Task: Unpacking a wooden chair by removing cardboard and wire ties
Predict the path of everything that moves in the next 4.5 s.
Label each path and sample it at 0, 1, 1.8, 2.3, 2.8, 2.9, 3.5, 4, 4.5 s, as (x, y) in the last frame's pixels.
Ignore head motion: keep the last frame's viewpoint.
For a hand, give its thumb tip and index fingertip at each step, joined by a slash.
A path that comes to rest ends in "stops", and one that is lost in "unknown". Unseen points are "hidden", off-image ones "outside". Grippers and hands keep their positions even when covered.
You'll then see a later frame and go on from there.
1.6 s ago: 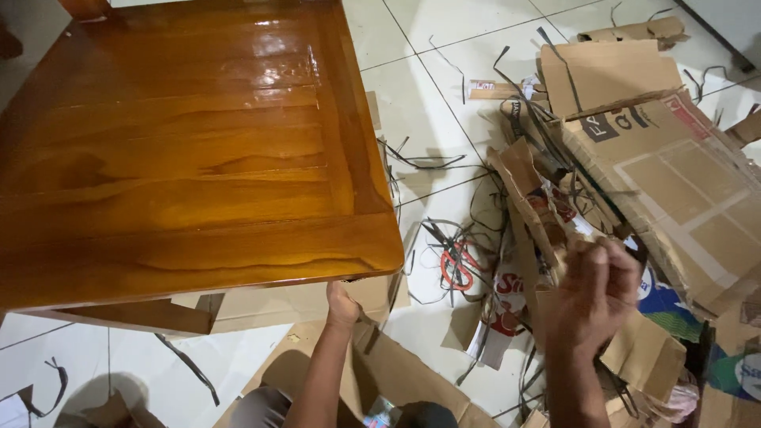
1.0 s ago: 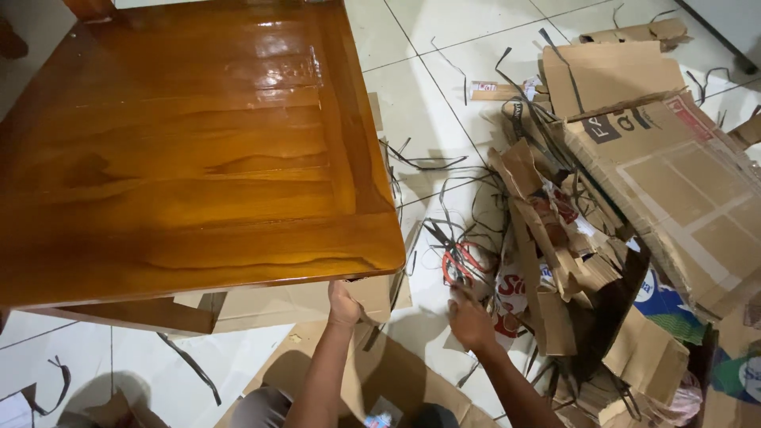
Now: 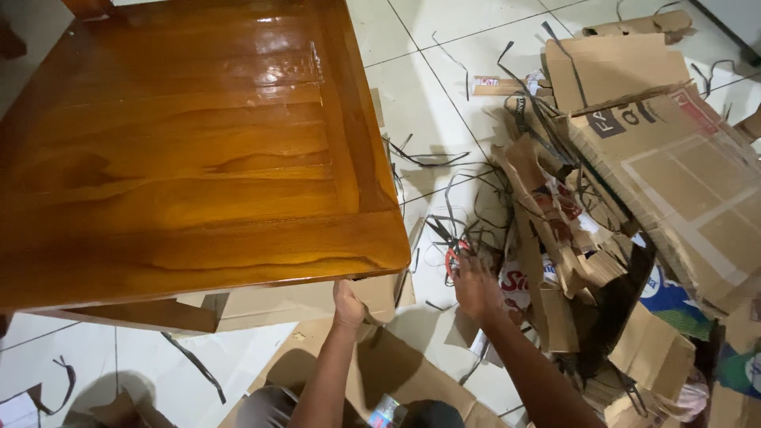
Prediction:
folded cardboard strip with blue print: (376, 297) (377, 305) (364, 292) (388, 348) (477, 294) stops
short black plastic tie: hidden (505, 259) (607, 362) (568, 372) (401, 345) (398, 347) (482, 345) (380, 333) (402, 349)
left hand: (344, 276)/(352, 260) (352, 282)/(352, 267) (317, 282)/(321, 270) (386, 359)/(388, 356) (408, 344)/(405, 331) (411, 354)/(413, 335) (491, 354)/(486, 342) (351, 323)/(354, 308) (399, 345)/(407, 334)
right hand: (455, 276)/(461, 262) (511, 285)/(506, 300) (654, 388)/(630, 379) (570, 398)/(571, 381) (561, 321)/(562, 323) (557, 320)/(553, 322) (490, 366)/(485, 369) (525, 385)/(519, 389) (513, 374)/(513, 351)

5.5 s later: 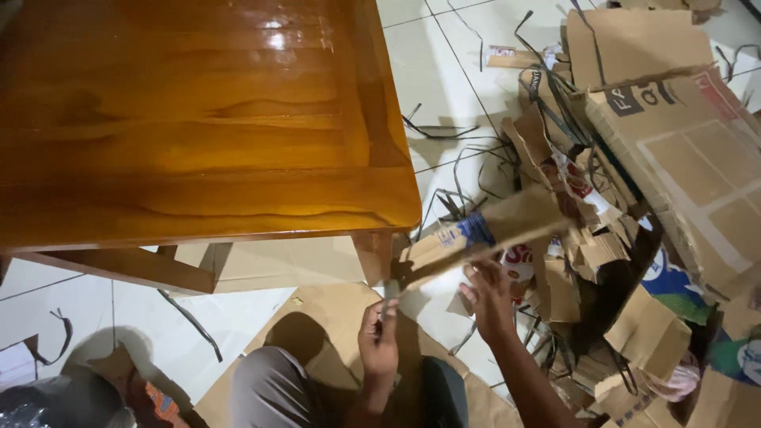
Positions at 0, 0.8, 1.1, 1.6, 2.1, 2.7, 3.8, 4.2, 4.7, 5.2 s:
folded cardboard strip with blue print: (478, 235) (469, 215) (437, 248) (373, 263) (377, 252) (379, 243) (384, 246) (390, 247) (389, 248) (382, 247)
short black plastic tie: (388, 304) (391, 297) (396, 288) (330, 276) (331, 310) (370, 371) (398, 328) (453, 278) (413, 276) (311, 231)
left hand: (389, 311)/(396, 302) (397, 309)/(394, 292) (421, 297)/(405, 269) (359, 277)/(350, 267) (349, 299)/(346, 286) (378, 282)/(337, 238) (375, 243)/(370, 233) (372, 242)/(362, 238) (369, 236)/(360, 209) (362, 222)/(357, 198)
right hand: (470, 270)/(485, 261) (450, 260)/(468, 251) (415, 296)/(414, 287) (380, 279)/(412, 232) (355, 264)/(378, 243) (362, 264)/(369, 241) (391, 333)/(398, 330) (458, 285)/(454, 283) (414, 233)/(401, 228) (418, 223)/(409, 221)

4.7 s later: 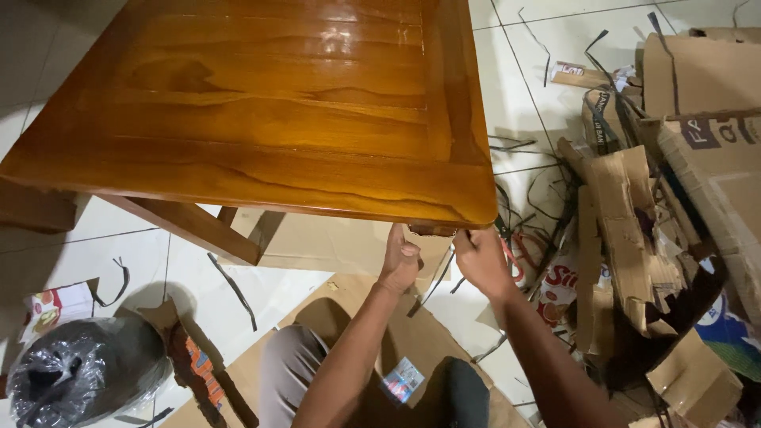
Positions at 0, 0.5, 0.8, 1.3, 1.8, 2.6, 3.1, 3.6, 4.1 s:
folded cardboard strip with blue print: (429, 250) (427, 248) (426, 250) (425, 252) (424, 249) (425, 254) (425, 254) (417, 259) (418, 271)
short black plastic tie: (460, 281) (367, 221) (369, 222) (366, 231) (370, 241) (445, 281) (487, 278) (500, 333) (490, 278)
left hand: (411, 235)/(406, 208) (411, 221)/(408, 197) (393, 228)/(410, 219) (389, 229)/(404, 245) (388, 231)/(398, 251) (408, 264)/(406, 259) (413, 271)/(386, 253) (430, 271)/(381, 241) (437, 275)/(387, 244)
right hand: (462, 238)/(450, 232) (469, 229)/(460, 225) (448, 228)/(440, 228) (454, 248)/(453, 252) (433, 261)/(443, 263) (443, 266)/(443, 255) (476, 277)/(473, 269) (505, 325)/(499, 325) (470, 306)/(469, 298)

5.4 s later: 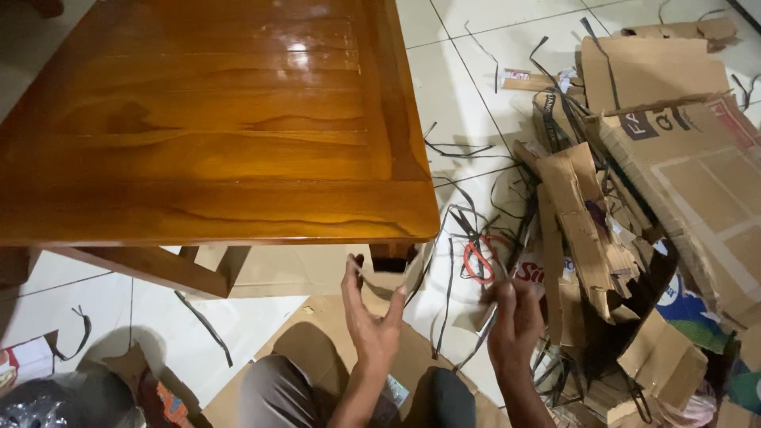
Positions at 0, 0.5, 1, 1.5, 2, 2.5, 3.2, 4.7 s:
folded cardboard strip with blue print: (384, 283) (388, 267) (389, 260) stops
long black plastic tie: (499, 267) (424, 269) (416, 260) (416, 257) (417, 254) (417, 251) (416, 247) (418, 253)
left hand: (401, 288)/(347, 260) (392, 277)/(357, 248) (405, 292)/(355, 244) (417, 261)/(381, 219) (418, 262)/(352, 220) (357, 266)/(351, 251) (356, 234)/(359, 224) (330, 304)/(326, 298)
right hand: (502, 288)/(488, 286) (402, 272)/(417, 247) (384, 267)/(405, 232) (375, 278)/(405, 250) (387, 268)/(380, 234) (384, 269)/(391, 237) (390, 268)/(381, 245) (385, 264)/(386, 226)

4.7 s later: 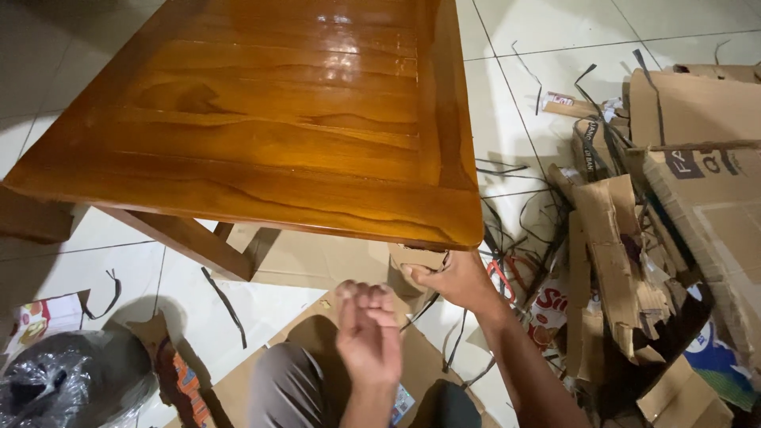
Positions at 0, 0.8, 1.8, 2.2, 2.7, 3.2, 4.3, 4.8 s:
long black plastic tie: (446, 259) (419, 279) (409, 298) (400, 295) (386, 321) (378, 301) (372, 296) (375, 263)
left hand: (353, 297)/(351, 290) (399, 280)/(405, 287) (412, 333)/(422, 335) (423, 333)/(432, 338) (398, 305)/(395, 289) (378, 300)/(381, 300) (410, 306)/(396, 279) (395, 274)/(398, 276)
right hand: (411, 265)/(416, 229) (433, 280)/(440, 276) (409, 289)/(403, 290) (402, 288)/(400, 289) (403, 291)/(400, 286) (408, 292)/(403, 288) (421, 287)/(414, 282) (416, 294)/(419, 277)

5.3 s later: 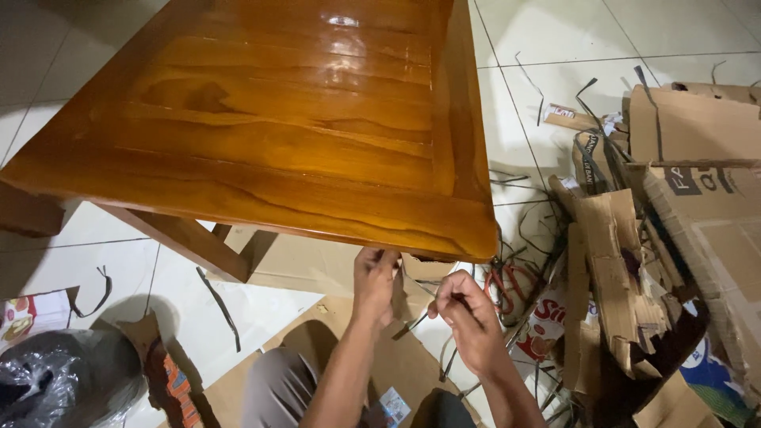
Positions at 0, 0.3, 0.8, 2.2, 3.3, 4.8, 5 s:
long black plastic tie: (416, 283) (420, 280) (422, 280) (426, 283) (423, 285) (437, 291) (442, 290)
left hand: (393, 252)/(393, 256) (408, 243)/(412, 241) (412, 238)/(415, 235) (383, 280)/(394, 293) (369, 274)/(380, 280) (419, 290)/(427, 308) (429, 295)/(447, 307)
right hand: (446, 302)/(442, 303) (455, 294)/(450, 283) (460, 268)/(461, 268) (462, 267)/(457, 271) (458, 273)/(471, 280) (466, 294)/(458, 302) (474, 301)/(462, 294)

